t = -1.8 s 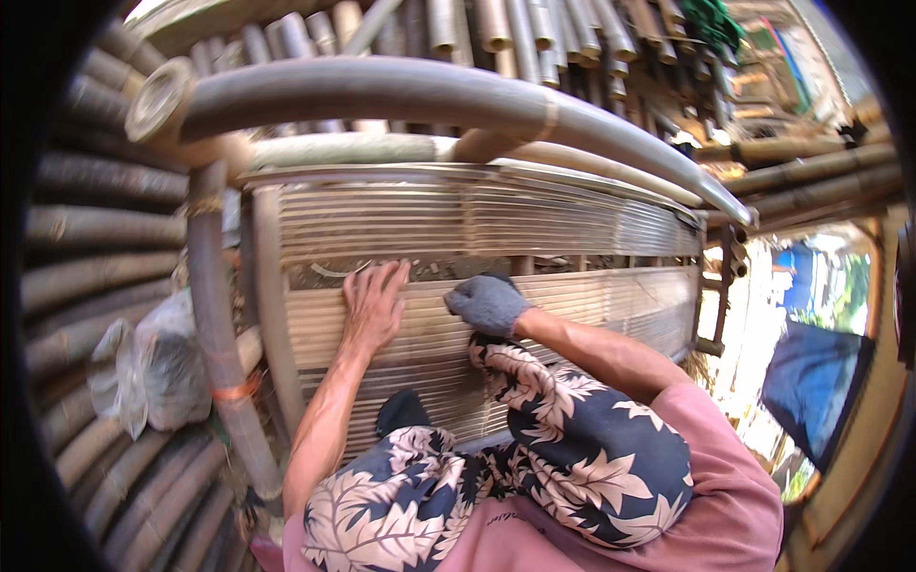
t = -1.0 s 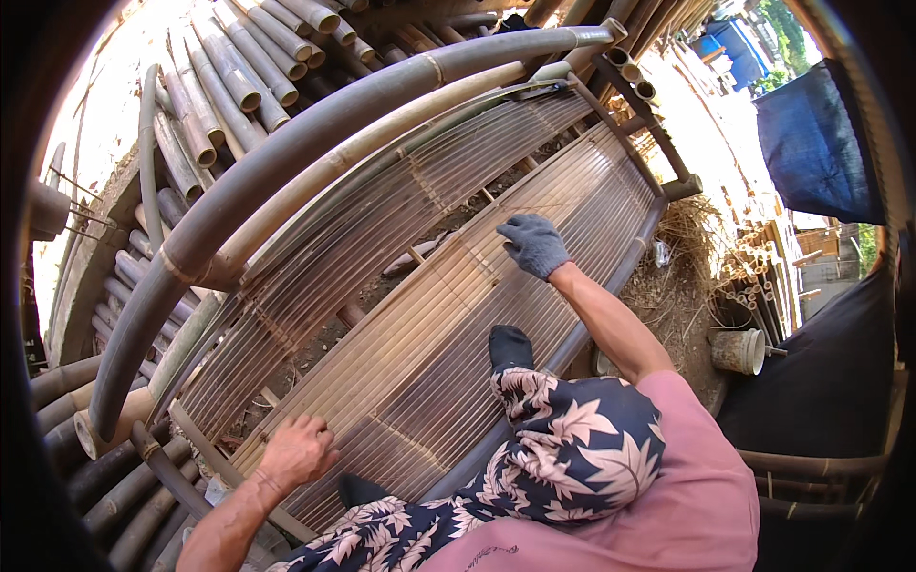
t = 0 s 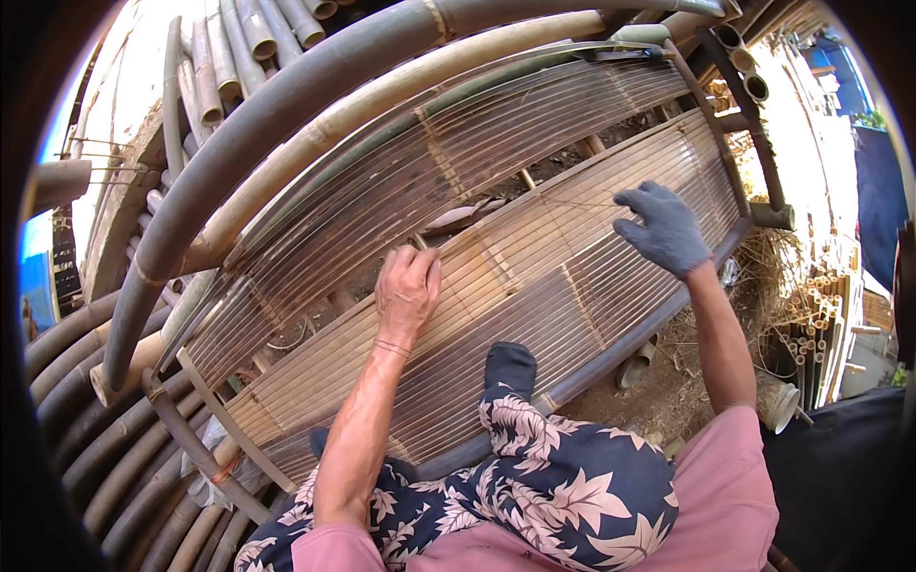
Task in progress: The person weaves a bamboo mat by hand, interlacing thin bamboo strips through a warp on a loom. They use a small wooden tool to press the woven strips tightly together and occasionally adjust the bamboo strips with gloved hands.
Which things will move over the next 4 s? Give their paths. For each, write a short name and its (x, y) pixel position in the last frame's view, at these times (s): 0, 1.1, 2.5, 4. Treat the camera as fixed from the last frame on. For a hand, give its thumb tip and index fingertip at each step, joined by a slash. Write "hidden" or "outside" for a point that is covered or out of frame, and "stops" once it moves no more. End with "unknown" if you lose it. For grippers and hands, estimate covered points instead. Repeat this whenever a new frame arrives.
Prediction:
thin bamboo binding strip: (447, 265) (507, 288) (422, 258) (472, 281)
left hand: (441, 264)/(438, 255) (490, 285)/(492, 276) (413, 252)/(415, 261) (432, 270)/(428, 273)
right hand: (619, 219)/(617, 202) (512, 299)/(523, 238) (433, 262)/(425, 237) (537, 284)/(544, 263)

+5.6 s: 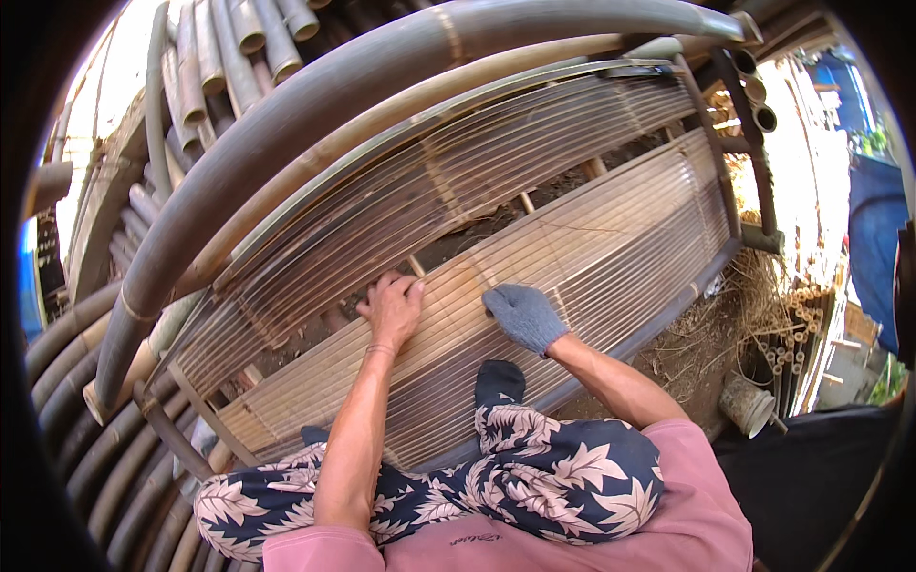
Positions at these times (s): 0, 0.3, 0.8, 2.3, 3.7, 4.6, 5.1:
thin bamboo binding strip: (458, 293) (518, 335) hidden hidden hidden hidden hidden
thin bamboo binding strip: (587, 229) (587, 229) (576, 228) (507, 226) (607, 350) (566, 251) (566, 195)
left hand: (422, 286)/(417, 283) (407, 280)/(394, 263) (486, 251)/(480, 226) (499, 220)/(481, 230) (505, 230)/(485, 228) (588, 320)/(605, 307) (512, 227)/(497, 242)
right hand: (493, 291)/(497, 307) (660, 398)/(657, 400) (594, 246)/(597, 234) (512, 219)/(511, 216) (795, 414)/(797, 404) (549, 242)/(537, 249) (614, 170)/(601, 190)

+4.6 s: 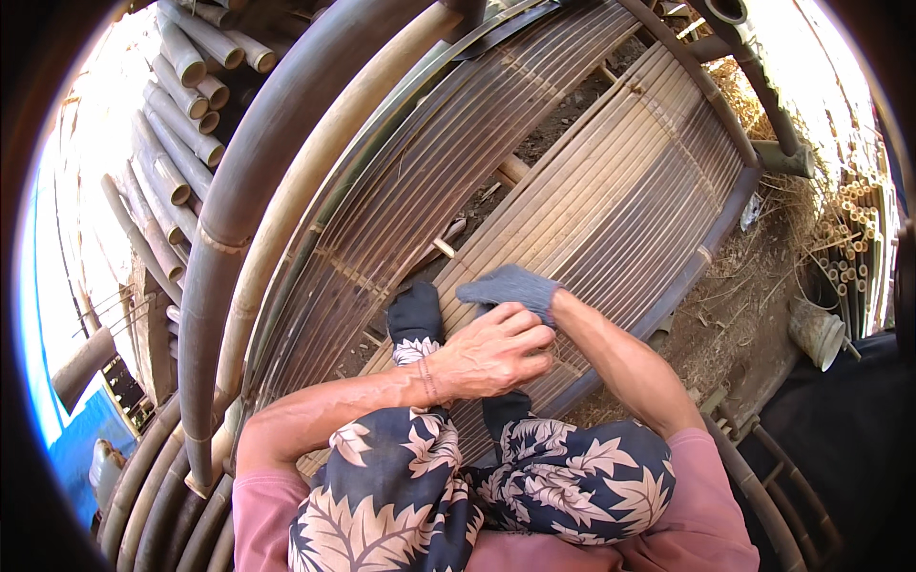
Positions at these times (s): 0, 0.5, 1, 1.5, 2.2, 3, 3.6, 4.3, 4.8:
thin bamboo binding strip: (479, 303) (479, 229) (475, 298) (467, 225) (486, 273) (640, 354) hidden hidden hidden
thin bamboo binding strip: hidden hidden hidden hidden hidden hidden (665, 109) (688, 82) (595, 108)
left hand: (525, 367)/(539, 351) (455, 263)/(451, 277) (453, 266)/(450, 276) (460, 262)/(455, 276) (457, 263)/(453, 271) outside outside (602, 77)/(603, 68) (587, 101)/(578, 117)
right hand: (478, 283)/(482, 282) (515, 181)/(514, 208) (498, 316)/(517, 320) (494, 177)/(484, 209) (509, 272)/(520, 284) (766, 402)/(761, 413) (708, 135)/(709, 121) (730, 89)/(722, 93) (602, 97)/(598, 99)

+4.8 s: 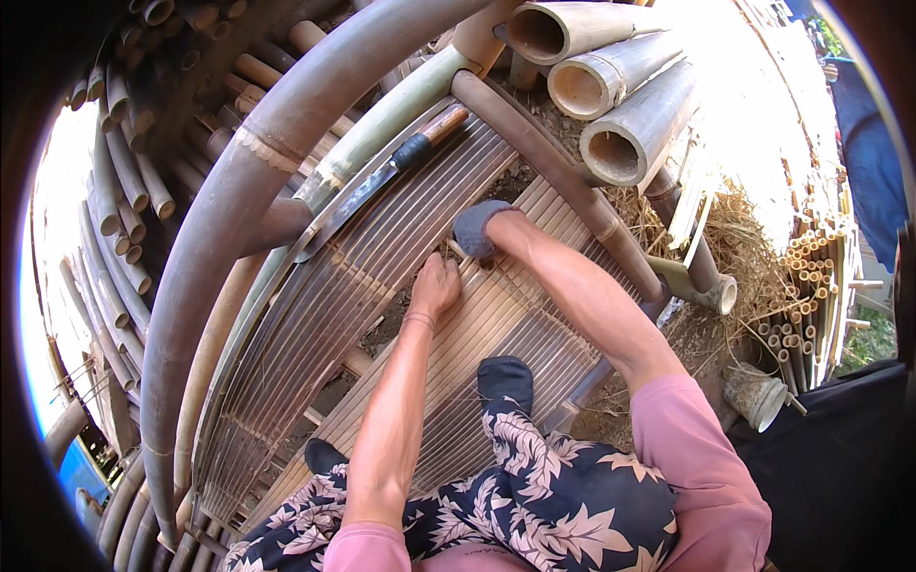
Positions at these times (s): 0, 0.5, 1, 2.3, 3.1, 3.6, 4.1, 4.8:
thin bamboo binding strip: (461, 260) (463, 273) (627, 297) (507, 278) (506, 292) (505, 276) (467, 291) (422, 302)
left hand: (448, 259)/(443, 271) (455, 272)/(458, 274) (447, 263)/(434, 264) (499, 289)/(463, 266) (541, 204)/(532, 184) (509, 216)/(508, 219) (283, 267)/(267, 251) (374, 330)/(376, 331)
right hand: (470, 246)/(470, 244) (468, 268)/(464, 251) (818, 356)/(817, 345) (508, 264)/(535, 269) (516, 298)/(526, 307) (514, 296)/(525, 310) (610, 324)/(617, 313) (453, 281)/(447, 273)

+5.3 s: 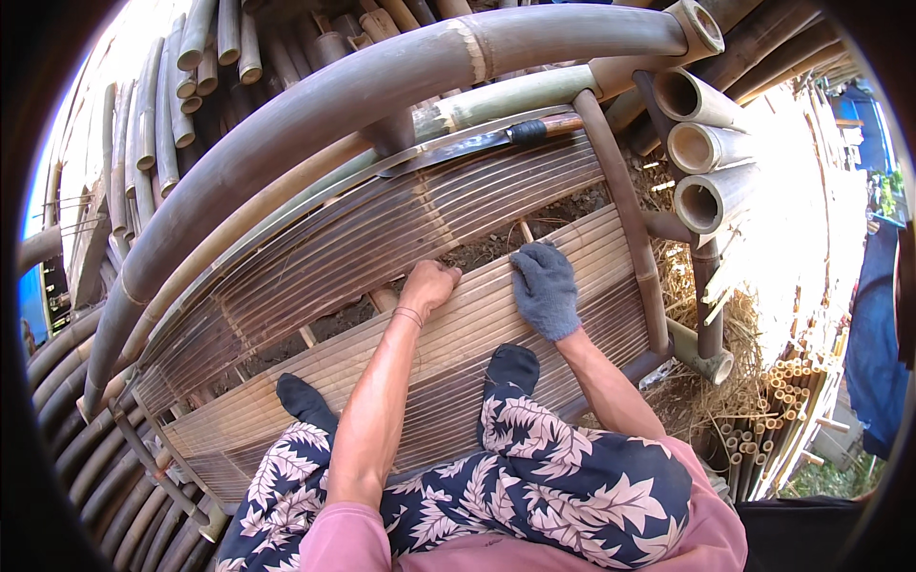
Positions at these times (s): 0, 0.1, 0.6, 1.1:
thin bamboo binding strip: (487, 262) (485, 262) (489, 263) (630, 332)
left hand: (458, 267)/(448, 281) (451, 264)/(445, 277) (434, 281)/(426, 301) (674, 342)/(689, 316)
right hand: (519, 269)/(519, 259) (518, 268)/(519, 259) (517, 268)/(516, 261) (599, 377)/(618, 363)

